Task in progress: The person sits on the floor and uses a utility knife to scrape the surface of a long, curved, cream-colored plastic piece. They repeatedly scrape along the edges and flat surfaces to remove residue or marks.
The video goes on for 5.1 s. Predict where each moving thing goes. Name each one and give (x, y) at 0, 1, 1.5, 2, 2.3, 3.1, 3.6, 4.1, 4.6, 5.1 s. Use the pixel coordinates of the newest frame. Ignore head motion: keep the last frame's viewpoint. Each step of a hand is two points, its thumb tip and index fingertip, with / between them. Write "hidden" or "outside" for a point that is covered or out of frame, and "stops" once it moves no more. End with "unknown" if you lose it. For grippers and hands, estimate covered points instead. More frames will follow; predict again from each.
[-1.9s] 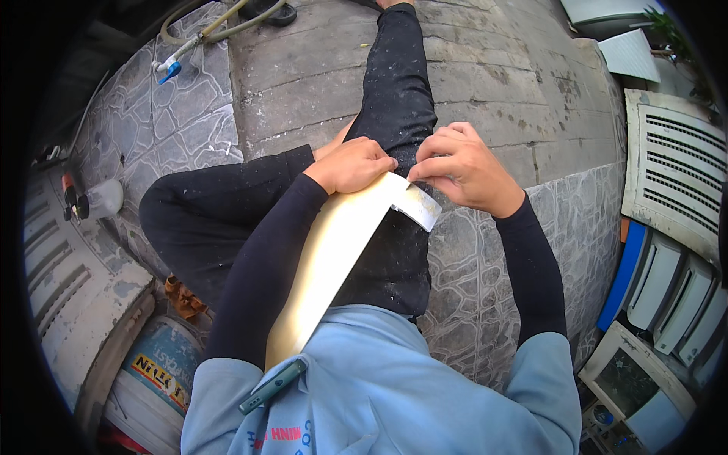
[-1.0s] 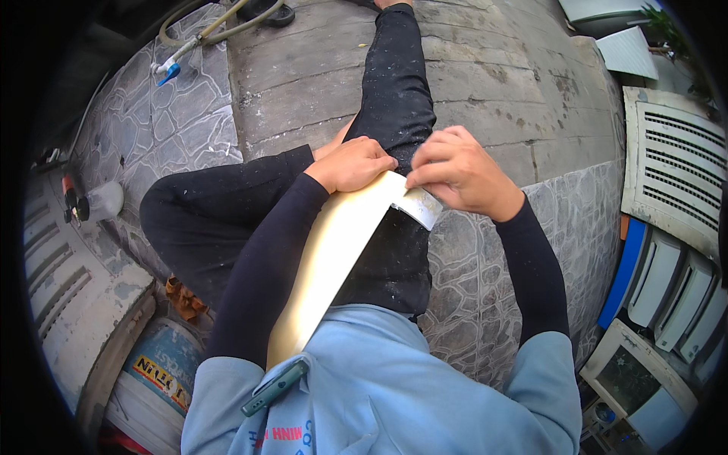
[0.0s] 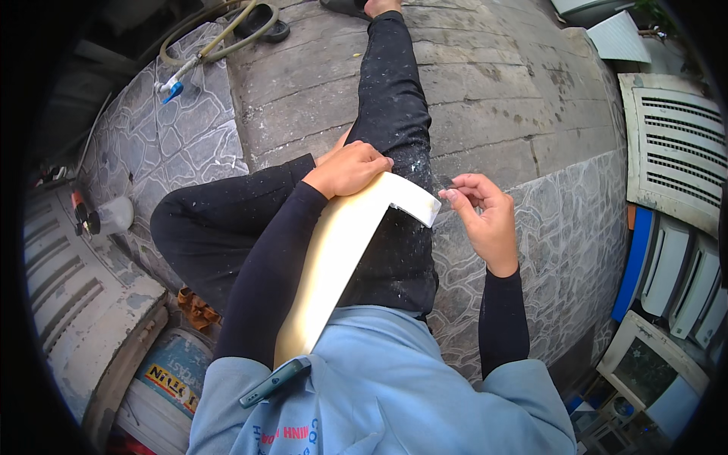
long curved cream plastic panel: (338, 248) (340, 248) (339, 248) (334, 243) (330, 238) stops
small utility knife blade: (450, 188) (432, 168) (452, 155) (438, 199) (427, 190) (426, 190) (408, 190) (408, 193) (416, 208) (430, 188)
right hand: (452, 192)/(451, 181) (434, 175)/(438, 177) (448, 168)/(457, 170) (448, 203)/(441, 188) (436, 197)/(431, 185) (442, 193)/(438, 186) (426, 191)/(417, 189) (421, 196)/(414, 192) (429, 212)/(423, 207) (438, 198)/(435, 190)

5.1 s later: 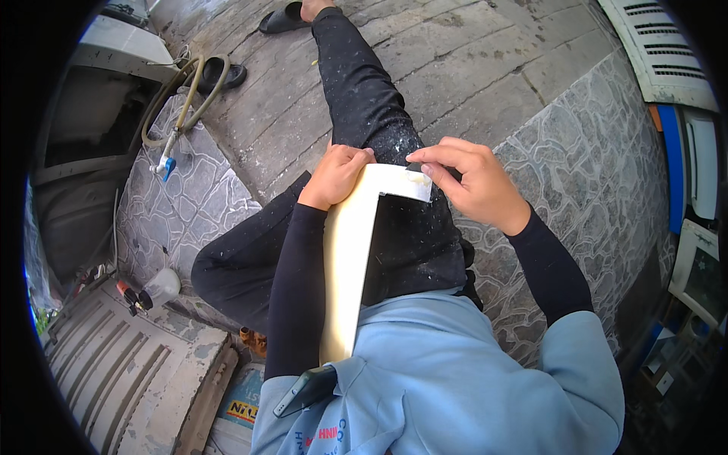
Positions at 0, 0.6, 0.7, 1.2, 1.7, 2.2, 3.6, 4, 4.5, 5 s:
small utility knife blade: (416, 164) (413, 170) (412, 186) (411, 185) (409, 170) (410, 172) (419, 177) (420, 184) (417, 179) (413, 180)
left hand: (367, 153)/(365, 170) (368, 153)/(368, 170) (369, 153)/(369, 170) (369, 155)/(370, 171) (371, 153)/(372, 171) (372, 153)/(377, 170) (393, 160)/(385, 172) stops
right hand: (428, 171)/(422, 164) (425, 181)/(427, 179) (425, 183)/(429, 182) (422, 185)/(428, 183) (421, 175)/(426, 173) (423, 174)/(428, 173) (431, 183)/(432, 180) (431, 187)/(434, 186) (431, 184)/(428, 179) (424, 183)/(423, 179)

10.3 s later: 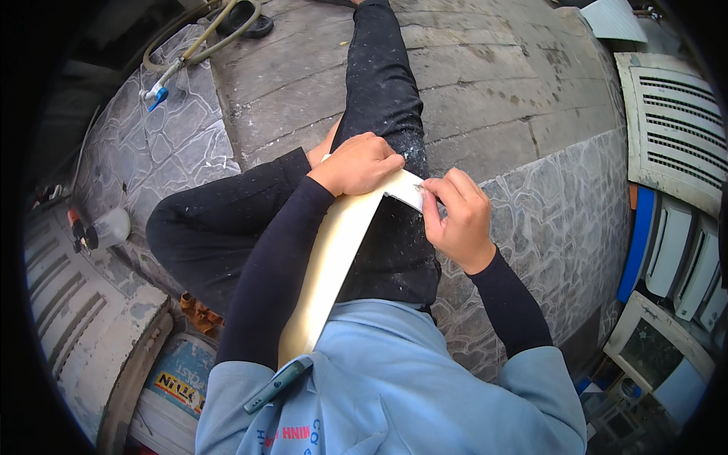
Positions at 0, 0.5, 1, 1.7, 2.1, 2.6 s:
small utility knife blade: (420, 185) (412, 199) (416, 188) (412, 193) (416, 182) (409, 190)

